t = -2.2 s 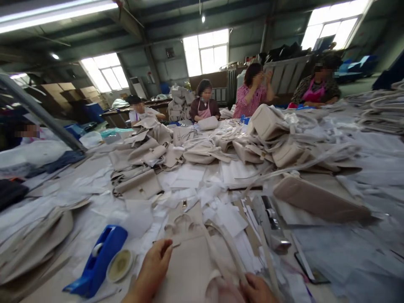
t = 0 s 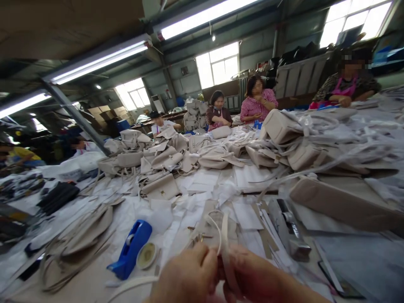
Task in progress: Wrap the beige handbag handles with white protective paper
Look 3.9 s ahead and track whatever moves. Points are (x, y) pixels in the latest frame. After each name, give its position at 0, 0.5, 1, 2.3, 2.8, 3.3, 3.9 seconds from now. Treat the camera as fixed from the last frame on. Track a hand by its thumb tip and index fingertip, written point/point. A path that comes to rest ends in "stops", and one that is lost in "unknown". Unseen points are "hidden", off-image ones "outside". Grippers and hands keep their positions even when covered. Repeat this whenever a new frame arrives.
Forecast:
beige handbag with straps: (211, 257) (210, 267) (211, 259) hidden hidden (209, 241) (195, 260)
white protective paper sheet: hidden hidden hidden hidden hidden (208, 219) (194, 235)
left hand: (209, 269)/(215, 266) (180, 225)/(181, 231) (188, 252)/(189, 249) unknown
right hand: (228, 256)/(210, 262) (233, 194)/(232, 199) unknown

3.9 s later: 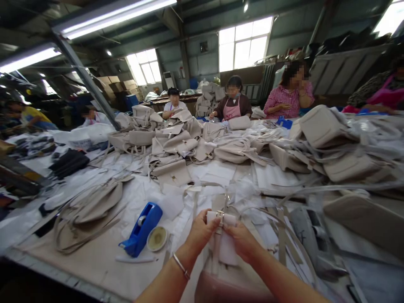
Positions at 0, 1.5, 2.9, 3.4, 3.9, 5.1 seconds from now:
beige handbag with straps: (224, 265) (230, 254) (252, 247) (254, 253) (250, 263) (240, 273)
white protective paper sheet: (222, 236) (222, 238) (236, 230) (238, 233) (242, 239) (243, 245)
left hand: (219, 218)/(215, 212) (228, 221)/(233, 231) (241, 235)/(239, 242) (243, 240)/(242, 238) (241, 243)/(242, 244) (239, 247)/(240, 251)
right hand: (222, 224)/(217, 218) (233, 233)/(224, 226) (274, 226)/(270, 217) (350, 261)/(351, 267) (332, 283)/(340, 299) (251, 250)/(250, 245)

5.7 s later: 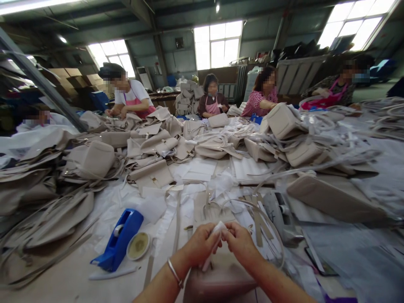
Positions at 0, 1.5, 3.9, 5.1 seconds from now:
beige handbag with straps: (220, 263) (217, 275) (232, 259) (220, 272)
white protective paper sheet: (215, 240) (217, 242) (221, 226) (221, 230)
left hand: (222, 231)/(224, 241) (211, 243)/(217, 253) (213, 239)/(215, 243) (213, 242)/(215, 247)
right hand: (222, 230)/(221, 231) (225, 223)/(220, 223) (287, 250)/(291, 261) (220, 244)/(219, 251)

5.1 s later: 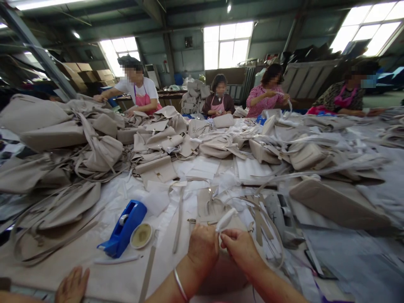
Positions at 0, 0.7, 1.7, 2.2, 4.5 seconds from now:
beige handbag with straps: (221, 263) hidden (221, 232) (213, 253) (200, 226)
white protective paper sheet: (223, 224) hidden (213, 216) (212, 219) (181, 225)

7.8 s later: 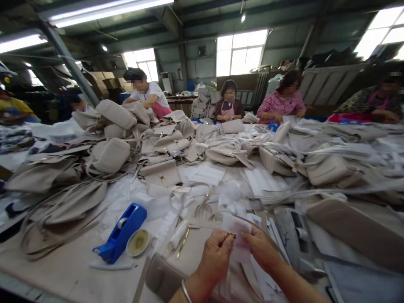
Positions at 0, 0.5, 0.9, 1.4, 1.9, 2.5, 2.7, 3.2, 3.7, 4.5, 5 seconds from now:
beige handbag with straps: (188, 261) (188, 261) (187, 262) (189, 260) (189, 260) (189, 258) (189, 260) (191, 253) (191, 256) (201, 235) hidden
white protective paper sheet: (237, 236) (241, 253) (238, 249) (241, 252) (236, 251) (237, 245) (240, 252) (240, 250) (236, 250) (237, 226) hidden
left hand: (232, 235)/(236, 245) (236, 237)/(233, 226) (231, 232)/(225, 223) (240, 242)/(245, 243) (237, 237)/(242, 245) (239, 245)/(242, 249) (244, 245)/(247, 253) (241, 252)/(238, 265) (242, 242)/(243, 255) (246, 256)/(242, 236) unknown
right hand: (240, 232)/(234, 225) (240, 246)/(230, 236) (238, 242)/(231, 240) (237, 238)/(239, 243) (249, 247)/(237, 226) (243, 238)/(241, 237) (245, 237)/(238, 232) (241, 234)/(237, 231) (242, 231)/(237, 226) (245, 228)/(230, 236) unknown

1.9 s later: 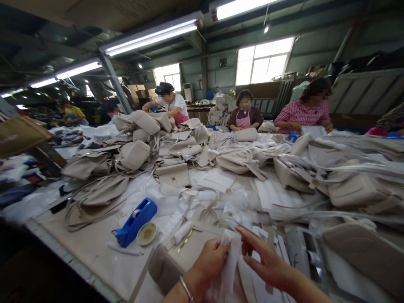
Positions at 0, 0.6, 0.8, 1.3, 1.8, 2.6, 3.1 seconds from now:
beige handbag with straps: (189, 261) (190, 260) (190, 260) (192, 255) (193, 258) (208, 237) hidden
white protective paper sheet: (231, 257) (234, 252) (236, 259) (237, 258) (232, 257) (233, 234) hidden
left hand: (232, 241)/(238, 251) (235, 251)/(238, 256) (239, 251)/(241, 260) (236, 258)/(232, 271) (237, 248)/(238, 262) (240, 262)/(239, 244) unknown
right hand: (244, 254)/(234, 232) (239, 245)/(238, 244) (241, 244)/(236, 239) (238, 241)/(235, 238) (239, 238)/(236, 233) (241, 234)/(227, 240) unknown

